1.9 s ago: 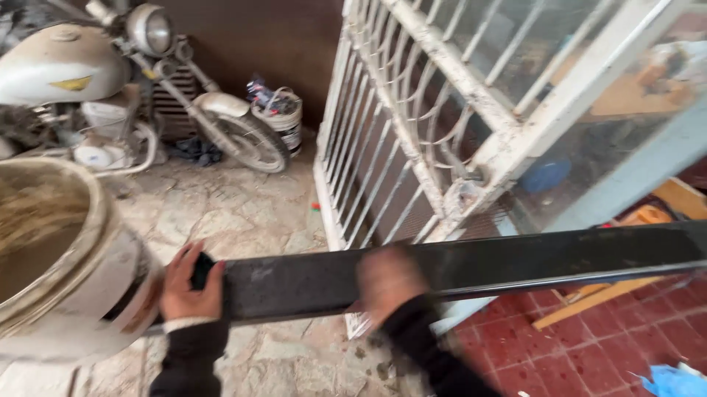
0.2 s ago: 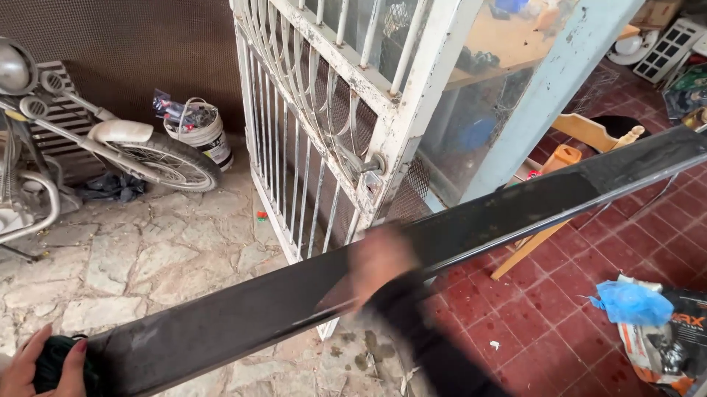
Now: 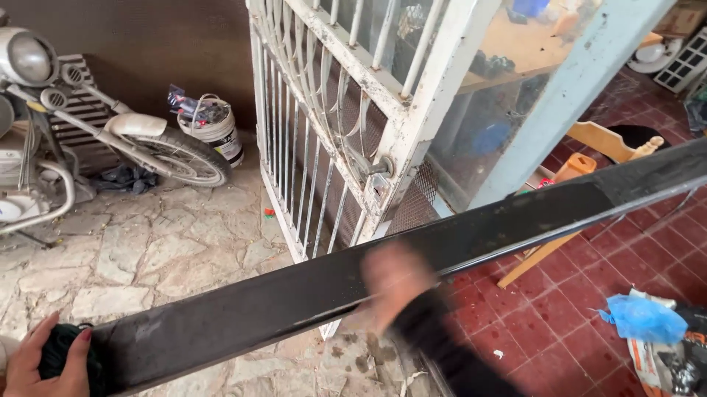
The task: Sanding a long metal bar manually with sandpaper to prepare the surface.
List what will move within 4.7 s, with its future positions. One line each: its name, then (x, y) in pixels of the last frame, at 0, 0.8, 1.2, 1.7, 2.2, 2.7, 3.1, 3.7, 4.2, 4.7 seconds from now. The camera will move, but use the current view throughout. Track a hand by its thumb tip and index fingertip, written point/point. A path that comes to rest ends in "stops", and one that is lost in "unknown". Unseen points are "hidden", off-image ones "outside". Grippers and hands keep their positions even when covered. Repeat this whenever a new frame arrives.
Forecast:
dark sandpaper sheet: (402, 277) (351, 307) (344, 290) (369, 317) (373, 311) (350, 323) (360, 314) (336, 323) (349, 317) (366, 314)
left hand: (85, 328)/(53, 316) (81, 336)/(50, 321) (74, 338)/(43, 327) (68, 338)/(36, 325) (86, 337)/(54, 325) stops
right hand: (364, 301)/(372, 278) (311, 375)/(319, 288) (312, 328)/(326, 282) (353, 323)/(356, 272) (331, 345)/(356, 282) (334, 344)/(336, 291) (318, 354)/(347, 282) outside/(315, 312) (304, 381)/(313, 305) (333, 365)/(331, 295)

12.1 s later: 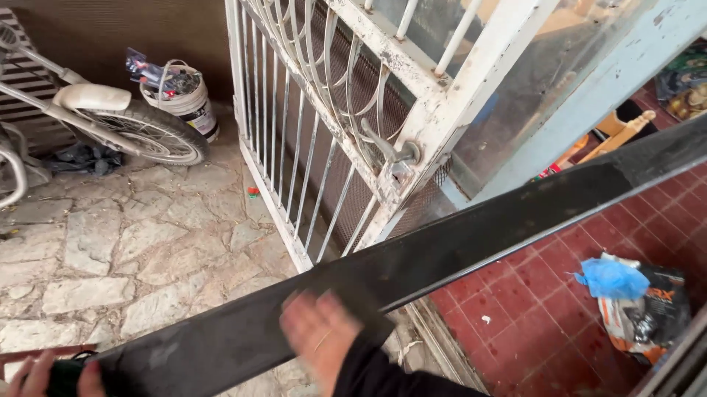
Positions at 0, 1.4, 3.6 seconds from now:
dark sandpaper sheet: (340, 318) (419, 291) (475, 257)
left hand: (99, 359)/(52, 349) (123, 363)/(92, 341) (123, 361)/(91, 345)
right hand: (318, 356)/(306, 311) (371, 313)/(400, 261) (401, 276)/(432, 233)

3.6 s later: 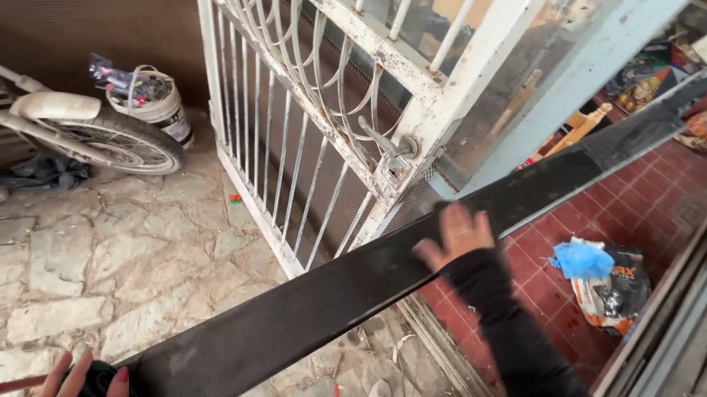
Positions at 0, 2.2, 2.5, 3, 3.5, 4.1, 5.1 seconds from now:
dark sandpaper sheet: (468, 237) (350, 333) (352, 333) (353, 334) (352, 333) (352, 332) (357, 326)
right hand: (400, 261)/(427, 218) outside/(304, 324) outside/(308, 322) outside/(308, 322) outside/(308, 323) outside/(310, 323) (331, 381)/(326, 303)

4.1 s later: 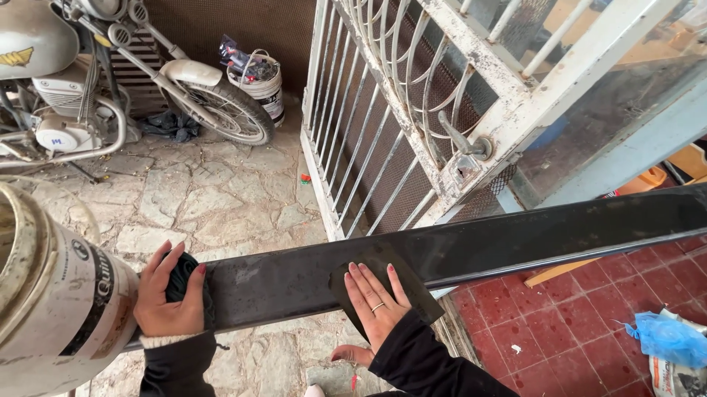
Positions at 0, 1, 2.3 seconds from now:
dark sandpaper sheet: (383, 293) (389, 293) (379, 261)
right hand: (329, 359)/(348, 274) (354, 332)/(365, 264) (330, 289)/(364, 251)

